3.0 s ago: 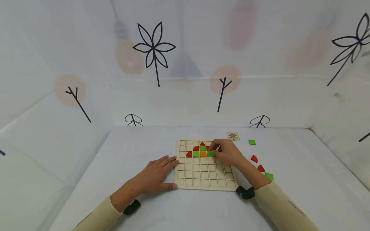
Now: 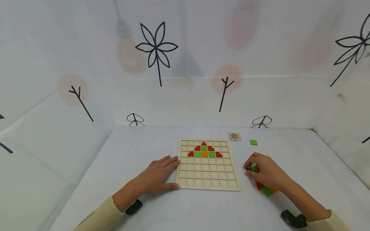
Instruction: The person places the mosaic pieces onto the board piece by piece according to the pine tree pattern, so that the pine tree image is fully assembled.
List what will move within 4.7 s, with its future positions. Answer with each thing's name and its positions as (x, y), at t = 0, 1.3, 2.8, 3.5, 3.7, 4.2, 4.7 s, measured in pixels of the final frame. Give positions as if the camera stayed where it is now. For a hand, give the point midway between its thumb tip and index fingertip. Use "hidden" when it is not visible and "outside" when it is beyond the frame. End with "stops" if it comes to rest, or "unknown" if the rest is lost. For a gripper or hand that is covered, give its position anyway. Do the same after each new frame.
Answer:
red quarter-circle tile: (248, 169) (244, 168) (219, 159) (213, 159) stops
right hand: (250, 173) (247, 168) (225, 159) (218, 158) (217, 160) (217, 161) (222, 161)

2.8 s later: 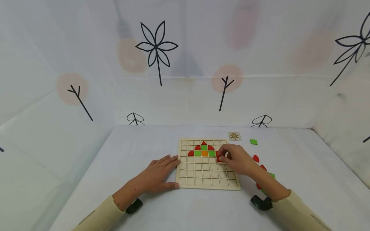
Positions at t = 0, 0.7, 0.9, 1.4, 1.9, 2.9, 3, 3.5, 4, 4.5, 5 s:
red quarter-circle tile: (219, 158) (213, 158) stops
right hand: (225, 158) (218, 157) (217, 159) (217, 161) (222, 160) (251, 170) (254, 172) (266, 172) stops

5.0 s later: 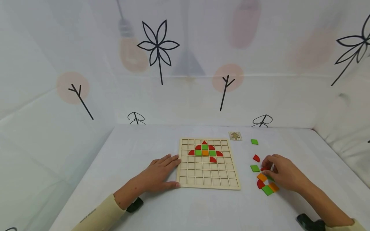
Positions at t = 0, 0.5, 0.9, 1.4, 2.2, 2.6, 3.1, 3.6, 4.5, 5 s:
red quarter-circle tile: (264, 169) (259, 165) (247, 163) (233, 160) (213, 157) (205, 158) (198, 159) stops
right hand: (268, 172) (264, 168) (253, 163) (238, 161) (219, 158) (211, 157) (205, 158) (204, 160) (217, 160) (241, 163)

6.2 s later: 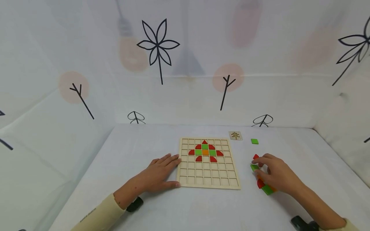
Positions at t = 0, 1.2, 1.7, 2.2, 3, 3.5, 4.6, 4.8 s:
green square tile: (254, 167) (243, 165) (228, 160) (217, 157) (205, 158) stops
right hand: (259, 170) (247, 165) (233, 160) (222, 157) (211, 157) (211, 158) (236, 160) (246, 156)

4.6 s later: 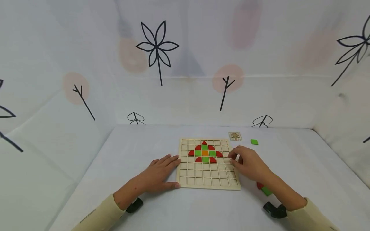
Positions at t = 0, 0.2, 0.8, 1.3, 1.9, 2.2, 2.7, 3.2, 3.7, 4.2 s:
red quarter-circle tile: hidden hidden hidden (256, 157) (252, 157) (251, 157) (252, 157) (243, 154) (231, 157) (224, 161)
right hand: (235, 161) (246, 157) (259, 157) (263, 160) (258, 161) (256, 160) (256, 161) (246, 157) (237, 159) (229, 162)

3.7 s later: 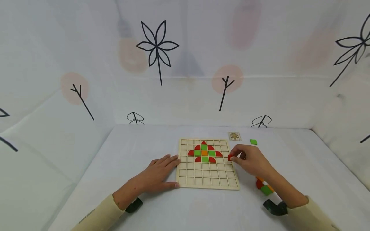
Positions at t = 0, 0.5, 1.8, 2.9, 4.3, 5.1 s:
red quarter-circle tile: (231, 157) (223, 161) (221, 166) stops
red quarter-circle tile: (259, 184) (259, 184) (259, 184) (259, 184) (258, 181) (252, 180)
right hand: (236, 159) (228, 162) (227, 167) (239, 166) (258, 183) (258, 185)

